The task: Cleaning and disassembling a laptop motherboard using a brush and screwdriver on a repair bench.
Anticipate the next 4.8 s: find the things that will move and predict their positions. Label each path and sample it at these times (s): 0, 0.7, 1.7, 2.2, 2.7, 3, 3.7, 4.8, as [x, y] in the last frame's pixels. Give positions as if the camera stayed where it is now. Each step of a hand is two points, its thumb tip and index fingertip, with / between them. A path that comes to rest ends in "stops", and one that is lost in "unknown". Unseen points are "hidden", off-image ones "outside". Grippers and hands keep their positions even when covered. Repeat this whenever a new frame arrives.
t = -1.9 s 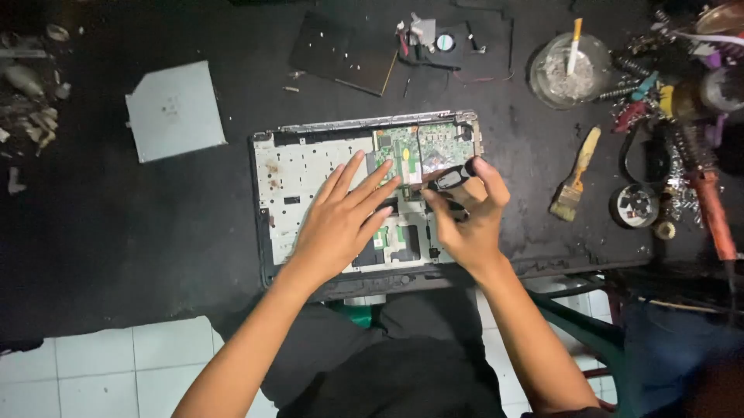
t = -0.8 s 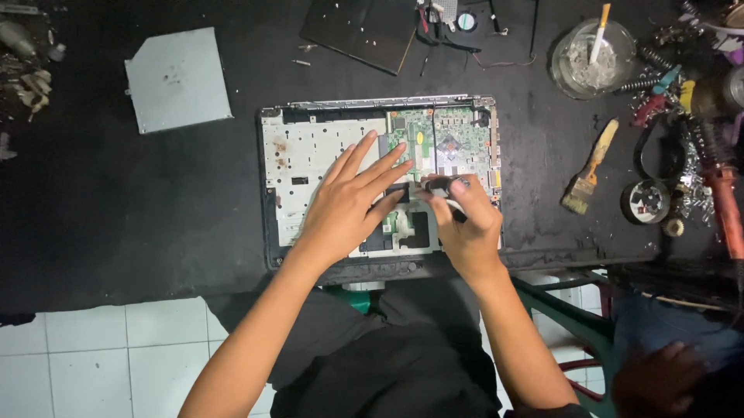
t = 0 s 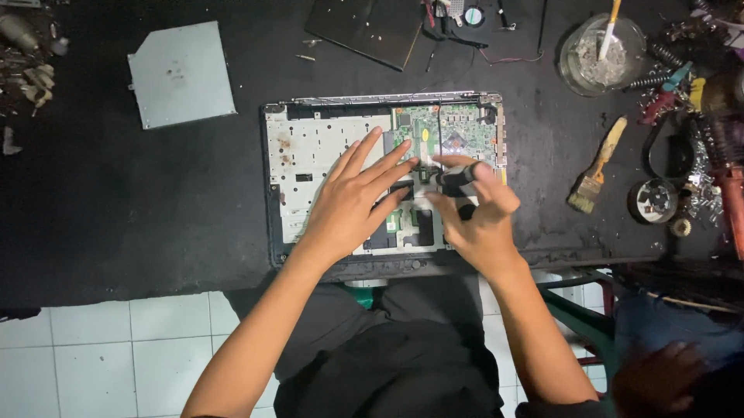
black and white screwdriver: [453, 178] [447, 169] [445, 176] [439, 171] [435, 177] [447, 178] [563, 176] hidden
wooden-handled paintbrush: [596, 167] [596, 167] [596, 167] [596, 167] [596, 167] [596, 167] [596, 167] [541, 132]
left hand: [405, 194]/[417, 162] [405, 193]/[416, 164] [420, 214]/[420, 168] [423, 213]/[419, 177] [423, 215]/[424, 174] [428, 213]/[429, 170] [427, 211]/[436, 168] [423, 213]/[408, 139]
right hand: [429, 189]/[477, 165] [424, 182]/[467, 147] [430, 187]/[446, 152] [427, 182]/[445, 147] [429, 192]/[429, 165] [435, 190]/[449, 167] [554, 191]/[613, 154] [496, 151]/[503, 141]

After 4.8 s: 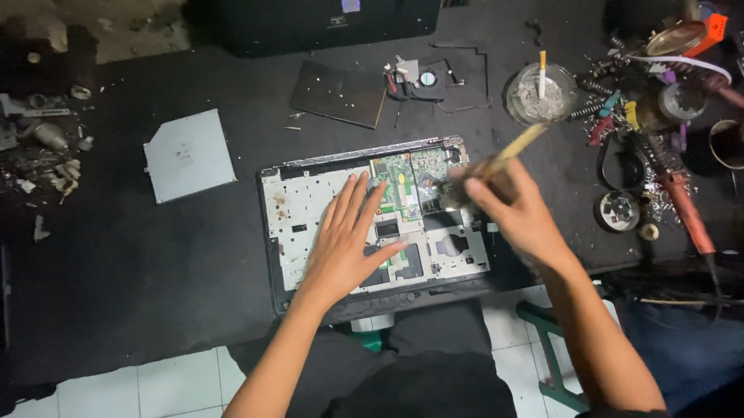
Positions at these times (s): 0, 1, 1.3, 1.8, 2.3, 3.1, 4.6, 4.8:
wooden-handled paintbrush: [494, 164] [397, 172] [386, 165] [399, 165] [458, 162] [431, 170] [427, 166] [434, 204]
left hand: [407, 246]/[385, 183] [406, 246]/[364, 171] [406, 246]/[361, 170] [406, 248]/[365, 172] [407, 247]/[378, 178] [408, 247]/[378, 177] [407, 246]/[379, 187] [408, 245]/[384, 190]
right hand: [458, 184]/[465, 175] [384, 195]/[389, 187] [377, 169]/[384, 150] [400, 173]/[402, 162] [456, 172]/[462, 160] [429, 183]/[433, 177] [436, 174]/[426, 155] [425, 223]/[424, 220]

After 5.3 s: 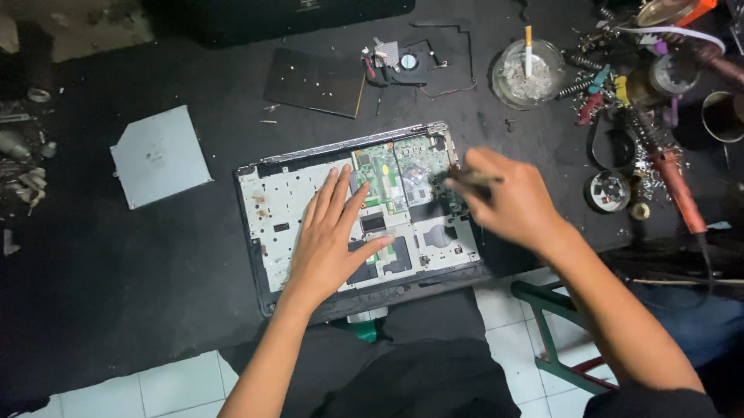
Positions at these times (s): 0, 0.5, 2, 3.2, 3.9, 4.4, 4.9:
wooden-handled paintbrush: [468, 180] [515, 139] [490, 104] [341, 177] [457, 206] [464, 232] [438, 254]
left hand: [393, 241]/[369, 185] [394, 242]/[370, 185] [394, 241]/[372, 187] [356, 222]/[320, 169] [343, 222]/[343, 174] [344, 221]/[347, 175] [349, 219]/[350, 174]
right hand: [453, 191]/[466, 186] [472, 148]/[491, 139] [454, 113]/[474, 113] [341, 183]/[344, 173] [448, 212]/[448, 206] [449, 249]/[453, 245] [438, 261]/[437, 261]

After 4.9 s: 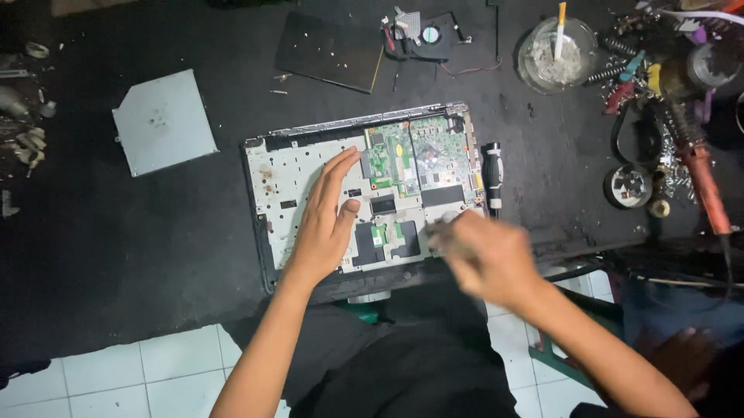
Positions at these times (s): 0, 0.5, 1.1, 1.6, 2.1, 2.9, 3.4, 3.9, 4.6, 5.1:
wooden-handled paintbrush: [448, 240] [429, 179] [384, 183] [369, 174] [465, 119] [450, 135] [449, 133] [429, 107] [412, 110] [412, 113]
left hand: [361, 199]/[362, 152] [361, 197]/[361, 152] [355, 196]/[359, 150] [353, 192]/[356, 149] [392, 209]/[372, 161] [369, 130]/[351, 138] [370, 126]/[358, 139] [371, 182]/[358, 135] [375, 175]/[360, 137] [375, 175]/[362, 136]
right hand: [447, 247]/[446, 247] [434, 177]/[432, 173] [373, 192]/[382, 188] [381, 183]/[378, 169] [435, 123]/[437, 112] [435, 130]/[429, 123] [432, 127]/[428, 122] [403, 103]/[405, 102] [391, 109]/[392, 113] [391, 114]/[392, 118]

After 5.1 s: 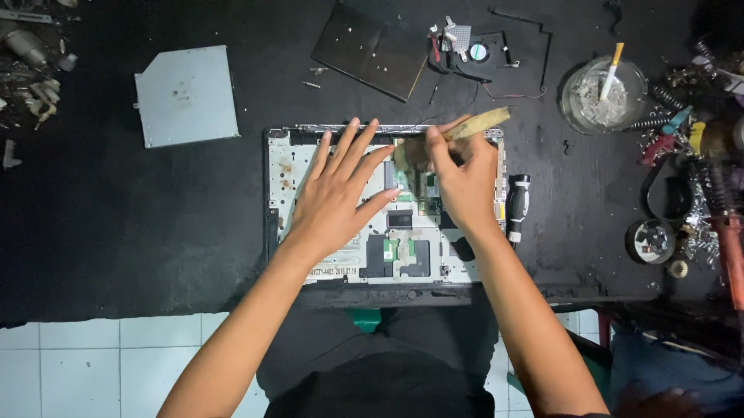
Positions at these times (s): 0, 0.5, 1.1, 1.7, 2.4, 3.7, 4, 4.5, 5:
left hand: [401, 192]/[394, 149] [401, 193]/[394, 152] [404, 198]/[396, 154] [403, 198]/[394, 154] [403, 197]/[392, 152] [407, 206]/[392, 151] stops

